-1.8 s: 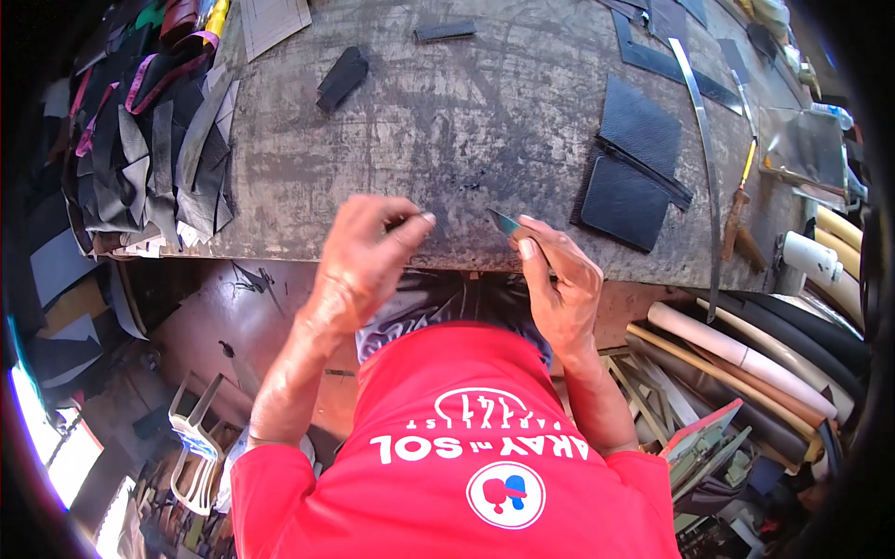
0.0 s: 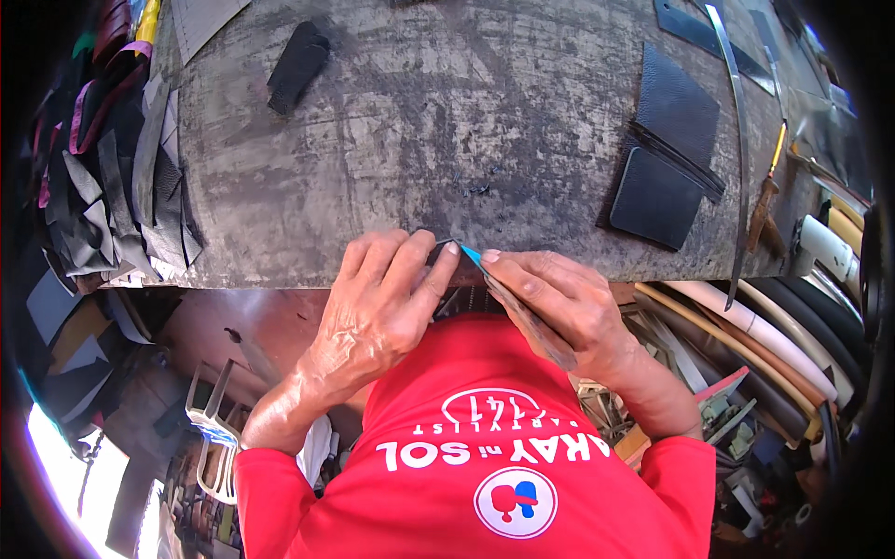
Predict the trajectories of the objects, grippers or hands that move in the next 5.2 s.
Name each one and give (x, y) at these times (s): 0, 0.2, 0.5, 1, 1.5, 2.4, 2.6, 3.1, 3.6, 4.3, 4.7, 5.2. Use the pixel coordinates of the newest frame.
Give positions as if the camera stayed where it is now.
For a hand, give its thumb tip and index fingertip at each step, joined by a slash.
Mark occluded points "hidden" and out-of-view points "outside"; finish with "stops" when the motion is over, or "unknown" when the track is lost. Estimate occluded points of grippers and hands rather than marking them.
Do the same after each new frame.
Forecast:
wooden-handled knife with teal blade: (515, 303) (503, 303) (526, 295) (505, 314) (503, 309) (516, 308) (514, 311) (501, 318) (501, 311) (505, 309) (497, 318) (491, 325)
small black leather strip: (431, 246) (430, 242) (431, 263) (433, 267) (436, 267) (427, 252) (427, 252) (428, 252) (431, 255) (445, 251) stops
left hand: (421, 300)/(445, 246) (427, 302)/(447, 250) (429, 309)/(442, 252) (433, 309)/(442, 255) (430, 314)/(444, 259) (404, 296)/(450, 253) (403, 299)/(443, 253) (402, 292)/(446, 252) (407, 297)/(447, 256) (449, 289)/(447, 249) (448, 291)/(448, 248) (446, 298)/(443, 250)
right hand: (507, 313)/(488, 258) (493, 308)/(475, 253) (503, 289)/(500, 257) (499, 310)/(484, 266) (498, 307)/(480, 259) (505, 318)/(485, 263) (501, 318)/(484, 265) (493, 319)/(480, 268) (491, 313)/(476, 262) (485, 301)/(492, 274) (482, 312)/(483, 275) (477, 324)/(481, 281)

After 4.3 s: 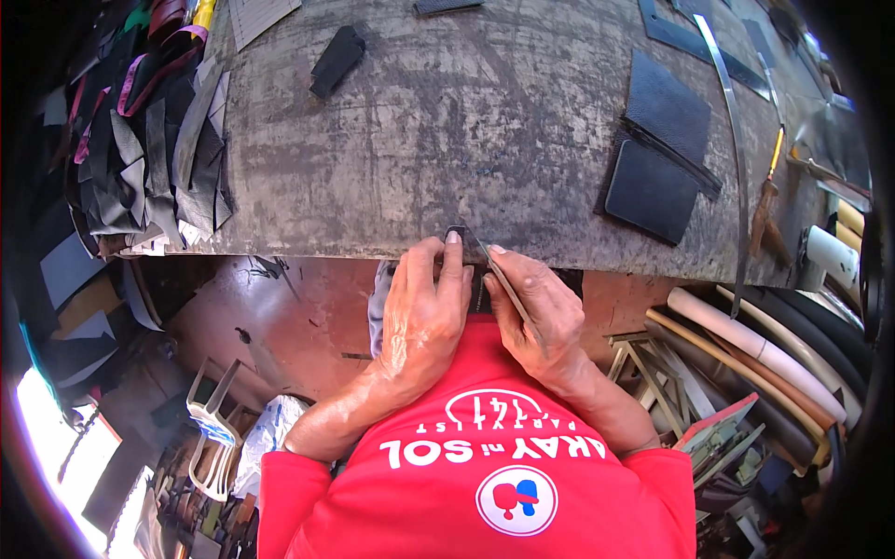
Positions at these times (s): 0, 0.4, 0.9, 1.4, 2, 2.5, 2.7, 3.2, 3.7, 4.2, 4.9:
wooden-handled knife with teal blade: (508, 288) (500, 298) (493, 302) (486, 308) (522, 262) (510, 286) (497, 298) (499, 299) (508, 277) (505, 280) (515, 269)
small black leather strip: (454, 235) (452, 236) (451, 236) (453, 240) (437, 251) (439, 252) (440, 252) (441, 259) (438, 250) (442, 253) (432, 244)
left hand: (457, 274)/(456, 232) (456, 276)/(457, 231) (453, 283)/(453, 234) (455, 289)/(457, 237) (435, 293)/(451, 236) (439, 292)/(451, 238) (442, 294)/(452, 240) (440, 298)/(452, 245) (438, 289)/(451, 235) (442, 295)/(452, 241) (428, 286)/(448, 235)
right hand: (490, 282)/(496, 251) (486, 295)/(487, 252) (481, 303)/(485, 256) (481, 313)/(481, 256) (496, 265)/(496, 236) (489, 275)/(485, 244) (485, 292)/(484, 250) (487, 282)/(481, 247) (488, 267)/(485, 239) (489, 276)/(486, 243) (491, 266)/(489, 234)

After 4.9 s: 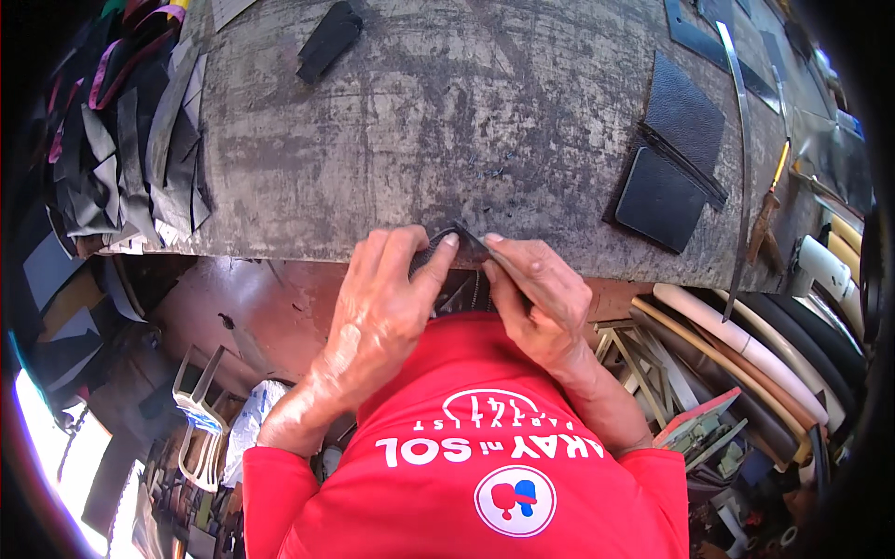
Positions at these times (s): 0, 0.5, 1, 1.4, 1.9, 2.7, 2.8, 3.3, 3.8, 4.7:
wooden-handled knife with teal blade: (519, 277) (513, 276) (533, 248) (456, 243) (467, 251) (484, 262) (462, 263) (460, 266) (451, 272) (457, 263)
small black leather strip: (429, 247) (423, 242) (361, 216) (356, 218) (386, 229) (400, 215) stops
left hand: (424, 291)/(447, 238) (412, 273)/(454, 236) (353, 252)/(376, 215) (347, 251)/(369, 213) (394, 260)/(393, 221) (414, 263)/(400, 219) (415, 264)/(400, 218) (415, 265)/(400, 218) (408, 268)/(398, 218) (391, 278)/(388, 220)
right hand: (491, 271)/(493, 241) (490, 269)/(488, 246) (494, 246)/(492, 232) (428, 239)/(419, 214) (439, 243)/(433, 214) (448, 244)/(444, 217) (442, 250)/(437, 221) (434, 250)/(428, 222) stops

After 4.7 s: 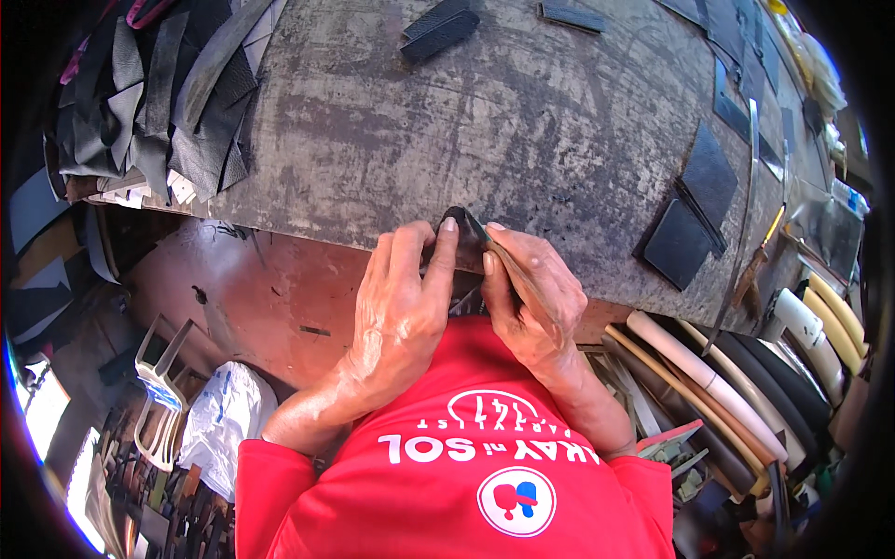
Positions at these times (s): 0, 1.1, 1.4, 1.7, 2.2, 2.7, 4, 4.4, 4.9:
wooden-handled knife with teal blade: (515, 274) (520, 256) (610, 255) (607, 254) (603, 253) (607, 261) (509, 272) (505, 277) (503, 278)
small black leather strip: (449, 221) (431, 220) (405, 197) (430, 164) (443, 26) (448, 63) stops
small black leather strip: (572, 17) (572, 17) (572, 17) (572, 17) (572, 17) (580, 15) (422, 216) stops
left hand: (433, 278)/(446, 220) (399, 254)/(422, 209) (385, 217)/(370, 139) (404, 187)/(404, 108) (427, 61)/(439, 32) (559, 17)/(580, 4) (418, 246)/(451, 206) (419, 248)/(447, 209) (415, 254)/(445, 209)
right hand: (487, 254)/(493, 230) (489, 238)/(491, 222) (592, 246)/(589, 235) (589, 244)/(593, 233) (592, 241)/(593, 227) (600, 251)/(604, 223) (486, 258)/(491, 224) (490, 278)/(488, 226) (490, 281)/(487, 223)

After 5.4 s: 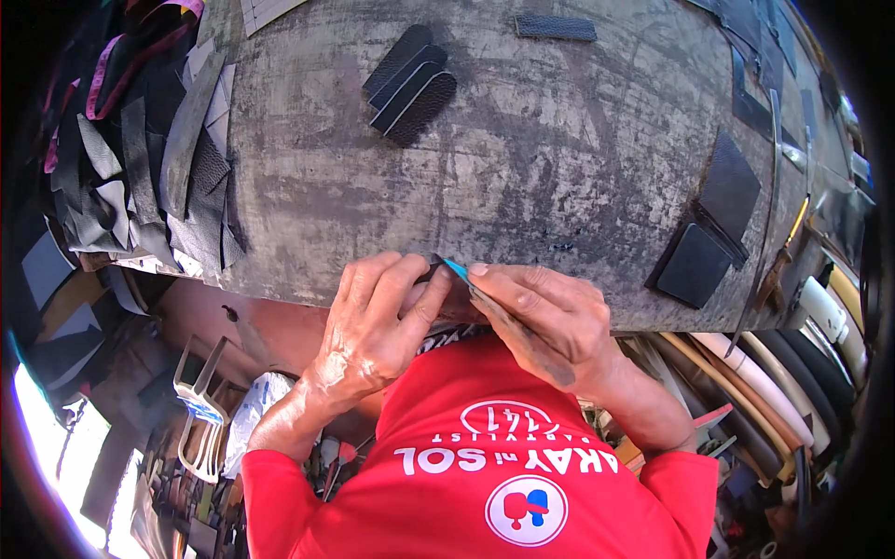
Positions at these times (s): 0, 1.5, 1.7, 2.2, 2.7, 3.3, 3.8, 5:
wooden-handled knife with teal blade: (506, 321) (508, 354) (507, 338) (515, 340) (513, 339) (552, 287) (496, 342) (481, 343)
small black leather strip: (425, 274) (431, 292) (431, 295) (429, 276) (429, 277) (423, 275) (436, 268) (436, 283)
left hand: (418, 313)/(444, 269) (429, 320)/(443, 277) (430, 318)/(445, 280) (416, 316)/(438, 279) (417, 318)/(437, 281) (413, 310)/(438, 269) (443, 299)/(443, 261) (442, 318)/(448, 269)
right hand: (492, 319)/(477, 275) (502, 358)/(486, 289) (494, 330)/(481, 282) (504, 350)/(484, 285) (501, 341)/(483, 281) (510, 288)/(509, 255) (477, 335)/(482, 293) (470, 327)/(475, 281)

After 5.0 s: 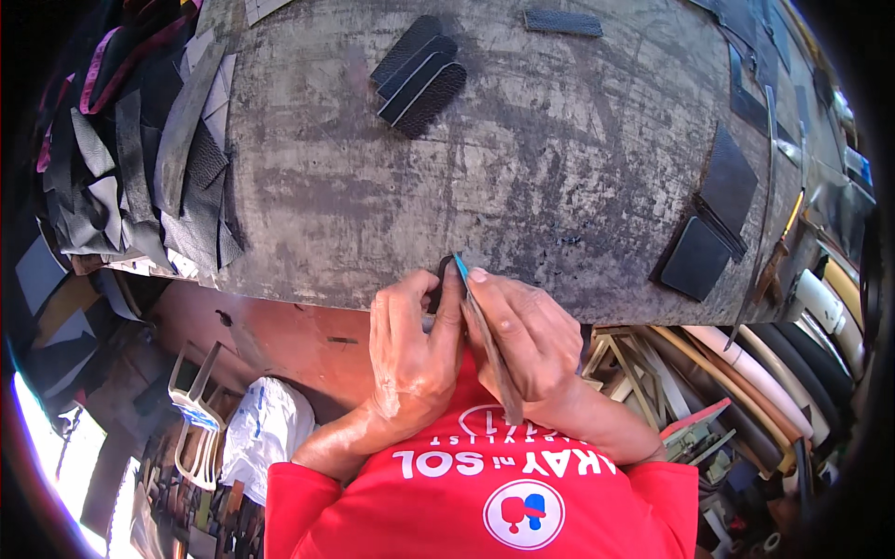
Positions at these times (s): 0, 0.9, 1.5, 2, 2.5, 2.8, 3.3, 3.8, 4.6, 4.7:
wooden-handled knife with teal blade: (488, 340) (497, 343) (539, 315) (513, 325) (506, 330) (520, 312) (516, 319) (528, 308) (506, 307) (505, 300)
small black leather strip: (439, 279) (426, 281) (438, 264) (444, 262) (445, 263) (436, 274) (434, 275) (424, 279) (419, 278) (415, 277)
left hand: (445, 316)/(452, 265) (425, 317)/(446, 266) (451, 294)/(448, 260) (454, 293)/(450, 261) (451, 298)/(452, 260) (440, 308)/(443, 261) (441, 306)/(442, 263) (430, 312)/(441, 266) (424, 307)/(439, 267) (420, 306)/(434, 267)
right hand: (476, 324)/(482, 275) (481, 328)/(479, 288) (504, 302)/(516, 274) (488, 306)/(490, 286) (479, 303)/(481, 279) (489, 295)/(491, 274) (489, 301)/(489, 283) (494, 292)/(496, 275) (476, 289)/(476, 272) (479, 286)/(479, 266)

